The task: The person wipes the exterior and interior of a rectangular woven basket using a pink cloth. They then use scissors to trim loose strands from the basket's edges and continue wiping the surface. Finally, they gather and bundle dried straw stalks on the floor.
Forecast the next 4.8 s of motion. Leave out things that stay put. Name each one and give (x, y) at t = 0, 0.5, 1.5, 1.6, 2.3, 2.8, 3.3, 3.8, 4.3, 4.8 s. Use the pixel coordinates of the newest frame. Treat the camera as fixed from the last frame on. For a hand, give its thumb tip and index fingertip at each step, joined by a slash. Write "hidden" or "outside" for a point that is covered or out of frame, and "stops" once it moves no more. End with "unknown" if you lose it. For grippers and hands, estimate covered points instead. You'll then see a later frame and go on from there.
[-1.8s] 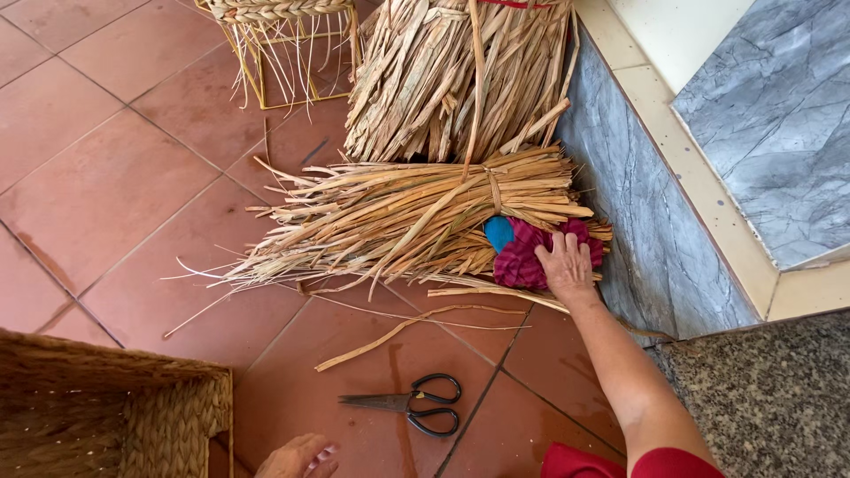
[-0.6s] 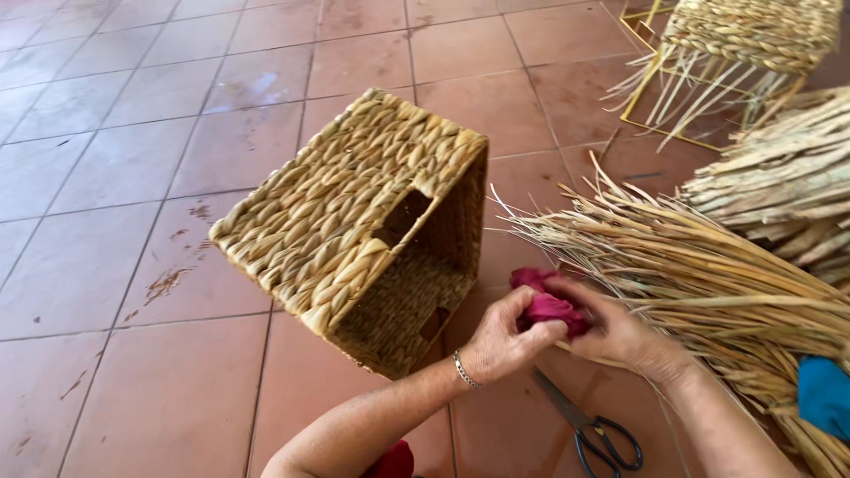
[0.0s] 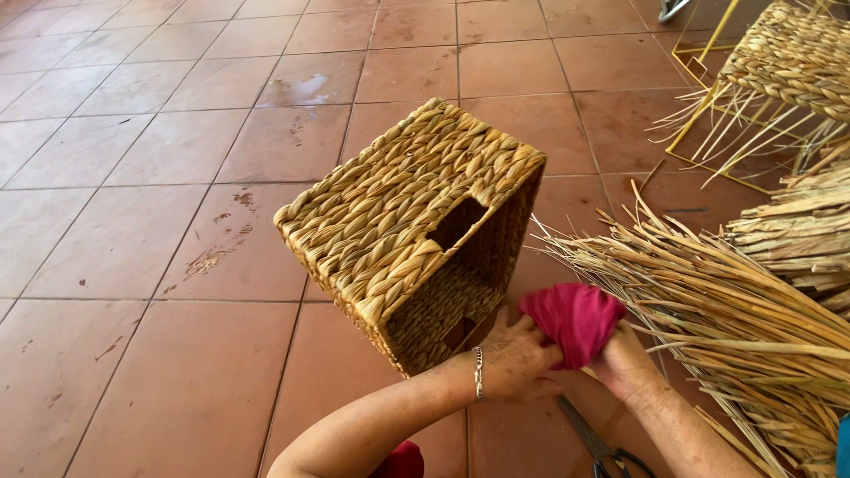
pink cloth: (574, 321) (407, 221) (553, 243) (556, 259) (548, 329) (498, 306) (513, 294) (528, 263) (296, 343) (512, 233)
rectangular woven basket: (418, 239) (417, 237) (410, 239) (414, 247) (390, 243) (313, 245) (304, 305) (398, 321) (429, 315) (435, 323)
left hand: (562, 393)/(572, 349) (416, 311)/(375, 258) (363, 287)/(361, 229) (427, 298)/(423, 223) (449, 258)/(492, 203) (291, 286)/(337, 222) (163, 365)/(157, 346) (295, 410)/(285, 387) (290, 395)/(283, 377) (298, 402)/(296, 388)
right hand: (588, 308)/(572, 295) (407, 271)/(371, 204) (557, 232)/(553, 225) (560, 250)/(557, 239) (553, 313)/(550, 288) (493, 308)/(496, 292) (509, 288)/(510, 281) (491, 299)/(489, 272) (302, 334)/(299, 332) (482, 251)/(481, 231)

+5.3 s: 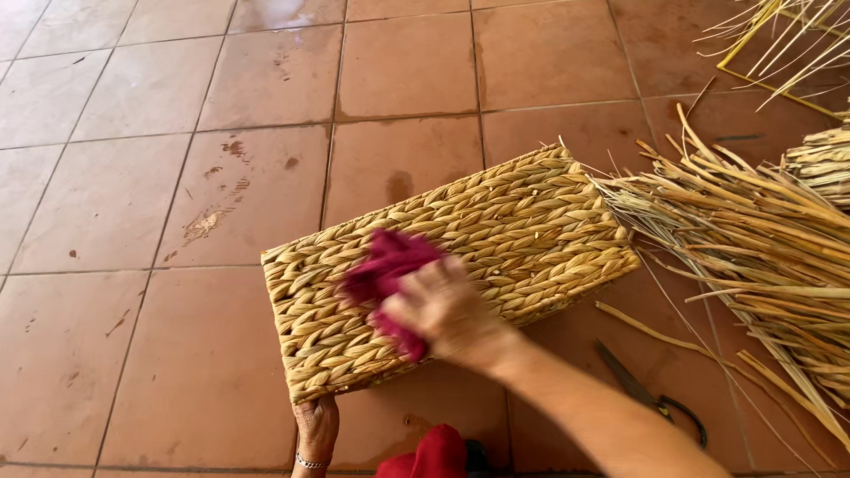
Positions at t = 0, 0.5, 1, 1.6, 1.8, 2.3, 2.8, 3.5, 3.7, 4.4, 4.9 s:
pink cloth: (390, 279) (568, 239) (468, 293) (642, 259) (581, 282) (588, 254) (565, 279) (578, 192) (601, 170) (346, 282) (536, 134)
rectangular woven basket: (445, 268) (423, 275) (430, 260) (444, 262) (430, 267) (429, 263) (409, 250) (430, 197) (443, 199) (425, 225) (417, 243)
left hand: (328, 374)/(319, 353) (357, 383)/(298, 341) (341, 361)/(317, 320) (427, 364)/(411, 272) (510, 326)/(527, 263) (475, 303)/(518, 259) (382, 264)/(395, 221) (341, 288)/(311, 237) (363, 329)/(312, 279) (243, 256)/(233, 215) (260, 257)/(248, 224)
right hand: (399, 308)/(398, 307) (563, 262)/(565, 222) (439, 336)/(429, 328) (646, 247)/(640, 230) (583, 288)/(584, 266) (591, 280)/(592, 250) (571, 281)/(562, 260) (576, 209)/(577, 180) (596, 183)/(610, 157) (325, 385)/(280, 337) (545, 133)/(554, 91)

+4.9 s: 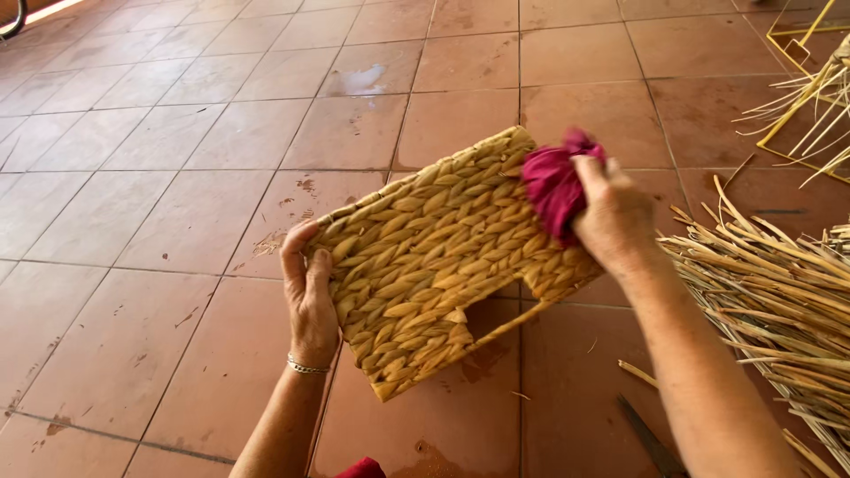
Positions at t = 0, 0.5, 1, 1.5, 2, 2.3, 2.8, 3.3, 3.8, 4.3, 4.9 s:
pink cloth: (558, 183) (369, 278) (606, 237) (612, 228) (602, 218) (593, 239) (516, 255) (535, 326) (469, 306) (592, 245) (540, 233)
rectangular woven basket: (445, 259) (446, 256) (437, 258) (431, 242) (431, 233) (421, 235) (380, 225) (346, 251) (273, 317) (412, 284) (445, 298)
left hand: (321, 253)/(317, 226) (270, 255)/(295, 216) (324, 244)/(314, 218) (309, 226)/(303, 202) (298, 224)/(293, 198) (283, 220)/(271, 194) (368, 269)/(344, 212) (202, 315)/(194, 282) (118, 389)/(73, 334) (293, 365)/(263, 317) (347, 343)/(322, 312)
right hand: (566, 183)/(575, 150) (367, 368)/(328, 308) (605, 246)/(616, 220) (598, 265)/(605, 239) (606, 239)/(592, 228) (589, 246)/(581, 233) (500, 280)/(512, 253) (532, 317)/(519, 304) (466, 308)/(458, 294) (592, 262)/(588, 243) (564, 253)/(564, 200)

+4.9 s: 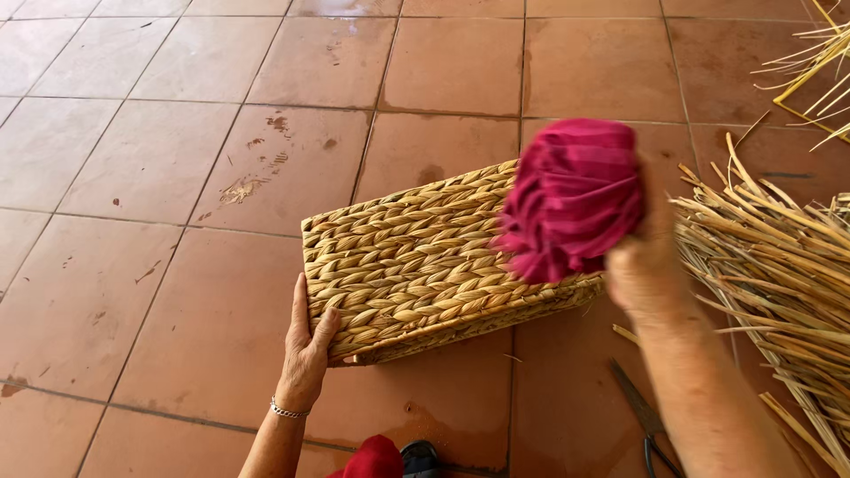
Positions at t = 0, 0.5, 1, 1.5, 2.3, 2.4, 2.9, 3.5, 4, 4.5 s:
pink cloth: (574, 199) (543, 229) (562, 210) (579, 211) stops
rectangular woven basket: (445, 266) (461, 256) (455, 256) (478, 253) stops
black-handled scissors: (651, 425) (651, 425) (651, 425) (651, 425) (702, 434) (717, 421) (610, 317) (590, 302) (580, 310) (578, 309)
left hand: (332, 311)/(303, 275) (332, 315)/(305, 278) (318, 312)/(292, 276) (322, 298)/(304, 262) (499, 238)/(496, 234) (490, 246)/(490, 243) stops
right hand: (589, 221)/(597, 157) (570, 249)/(557, 226) (580, 236)/(577, 175) (658, 428)/(671, 422) (677, 435)/(703, 400) (695, 431)/(714, 386) (606, 360)/(618, 293) (589, 347)/(591, 284) (587, 347)/(584, 292) (578, 347)/(582, 290)

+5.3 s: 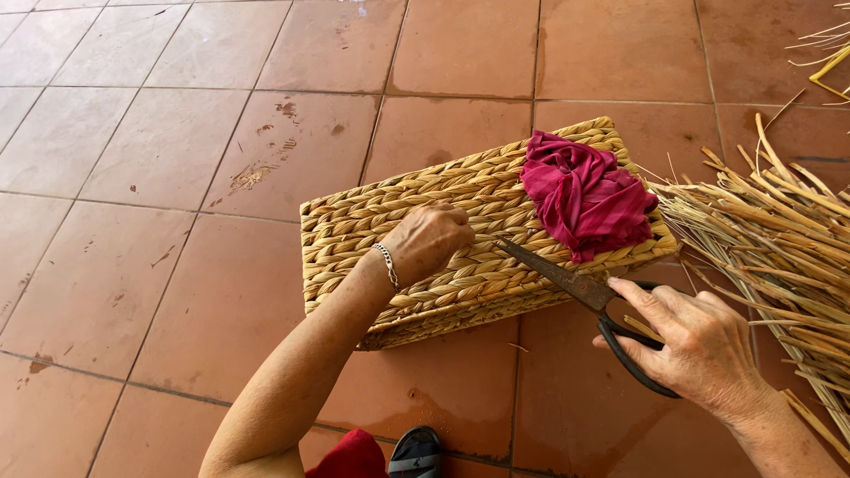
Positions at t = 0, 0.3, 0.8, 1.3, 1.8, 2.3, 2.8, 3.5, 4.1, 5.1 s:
black-handled scissors: (594, 295) (579, 295) (567, 281) (554, 286) (554, 277) (556, 289) (615, 282) (485, 290) (429, 268) (419, 268)
left hand: (459, 228)/(462, 241) (464, 239)/(457, 243) (471, 240)/(464, 241) (470, 244)/(466, 242) (418, 187)/(416, 194) (385, 190)/(386, 193) (303, 193)/(313, 185) (353, 227)/(349, 235) (320, 215)/(318, 220) (340, 224)/(342, 231)
right hand: (595, 342)/(613, 275) (586, 343)/(597, 276) (581, 321)/(570, 258) (579, 322)/(562, 266) (577, 315)/(562, 252) (571, 333)/(568, 267) (606, 320)/(626, 269) (505, 333)/(510, 264) (453, 306)/(455, 246) (454, 297)/(445, 247)

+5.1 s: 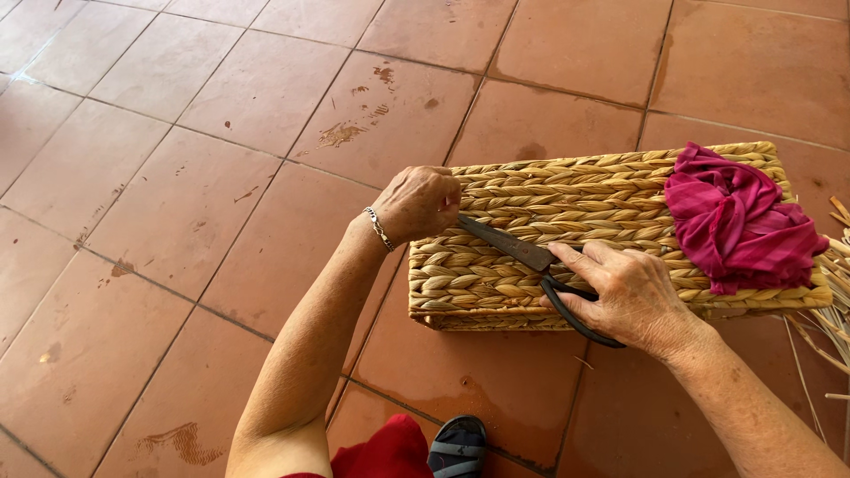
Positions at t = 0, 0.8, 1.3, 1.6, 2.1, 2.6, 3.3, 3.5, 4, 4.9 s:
pink cloth: (737, 222) (737, 222) (730, 212) (668, 223) (426, 243) (405, 215) (408, 333) (386, 327) (552, 290) (674, 274)
rectangular woven basket: (611, 239) (611, 239) (611, 239) (611, 239) (611, 239) (593, 236) (570, 249) (557, 256) (583, 253) (575, 270)
black-handled scissors: (539, 260) outside (727, 450) (712, 472) outside stops
left hand: (445, 198)/(445, 206) (563, 232)/(569, 216) (747, 291)/(778, 216) (640, 247)/(671, 224) (385, 251)/(388, 232) (414, 216)/(415, 214) (416, 343)/(409, 290) (382, 338)/(380, 288) (510, 327)/(503, 276) (448, 304)/(415, 269)
right hand: (553, 296)/(555, 244) (823, 360)/outside (705, 472)/(725, 441) outside/(713, 460) (742, 373)/(751, 348) (759, 237)/(771, 204) (771, 349)/(736, 336) (724, 347)/(733, 336) (517, 343)/(537, 285) (632, 300)/(654, 268)

